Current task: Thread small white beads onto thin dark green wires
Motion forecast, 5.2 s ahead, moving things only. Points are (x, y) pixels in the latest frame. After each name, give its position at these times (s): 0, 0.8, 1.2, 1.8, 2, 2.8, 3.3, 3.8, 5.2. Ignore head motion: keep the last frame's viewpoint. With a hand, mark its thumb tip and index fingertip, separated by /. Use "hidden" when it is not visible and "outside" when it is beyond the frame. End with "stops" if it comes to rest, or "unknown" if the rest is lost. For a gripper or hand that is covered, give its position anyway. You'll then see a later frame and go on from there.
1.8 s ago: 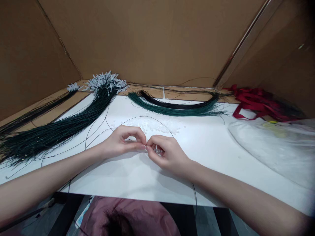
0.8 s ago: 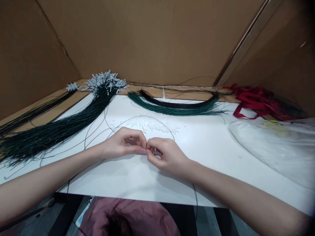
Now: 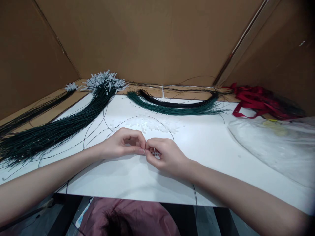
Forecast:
left hand: (145, 152)/(143, 150) (145, 152)/(143, 151) (144, 153)/(143, 152) (145, 153)/(143, 152) (144, 153)/(143, 152) (145, 148)/(143, 144) (144, 147)/(143, 142) (145, 146)/(143, 143) (145, 150)/(142, 146)
right hand: (149, 154)/(151, 157) (149, 154)/(151, 157) (149, 154)/(150, 157) (149, 154)/(150, 157) (149, 154)/(150, 157) (149, 149)/(149, 152) (149, 147)/(149, 151) (150, 147)/(150, 151) (148, 151)/(149, 154)

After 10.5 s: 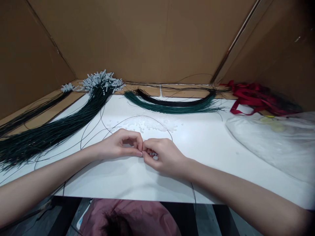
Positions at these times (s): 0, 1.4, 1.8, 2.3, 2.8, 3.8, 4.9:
left hand: (142, 155)/(140, 152) (141, 152)/(140, 146) (141, 148)/(140, 143) (140, 146)/(139, 141) stops
right hand: (146, 155)/(145, 158) (146, 152)/(147, 155) (147, 150)/(146, 153) stops

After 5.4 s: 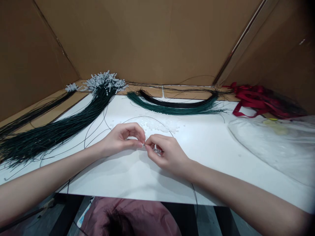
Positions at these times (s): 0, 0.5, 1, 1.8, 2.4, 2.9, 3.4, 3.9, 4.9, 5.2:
small white bead: (144, 144) (144, 144) (145, 144) (145, 143) (145, 141) (145, 141) (145, 141) (145, 140) (147, 136) (147, 137)
left hand: (144, 145)/(144, 141) (144, 144)/(144, 141) (144, 145)/(143, 143) (144, 142)/(143, 142) (142, 138)/(143, 137) (141, 141)/(143, 137) (142, 140)/(144, 138) (142, 140)/(145, 140) (145, 141)/(146, 135) (145, 141)/(146, 136)
right hand: (149, 149)/(149, 152) (149, 148)/(149, 151) (150, 147)/(149, 151) (151, 147)/(150, 151) (148, 144)/(147, 148) (148, 144)/(147, 148) (149, 144)/(148, 147) (148, 142)/(149, 144) (148, 142)/(149, 142) (153, 144)/(149, 144)

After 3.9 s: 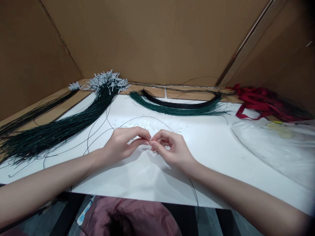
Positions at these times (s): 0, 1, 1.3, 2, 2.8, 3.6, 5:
left hand: (145, 140)/(149, 140) (148, 141)/(149, 136) (148, 142)/(149, 136) (148, 141)/(148, 136) (146, 131)/(146, 130) (148, 131)/(147, 133) (148, 141)/(147, 138)

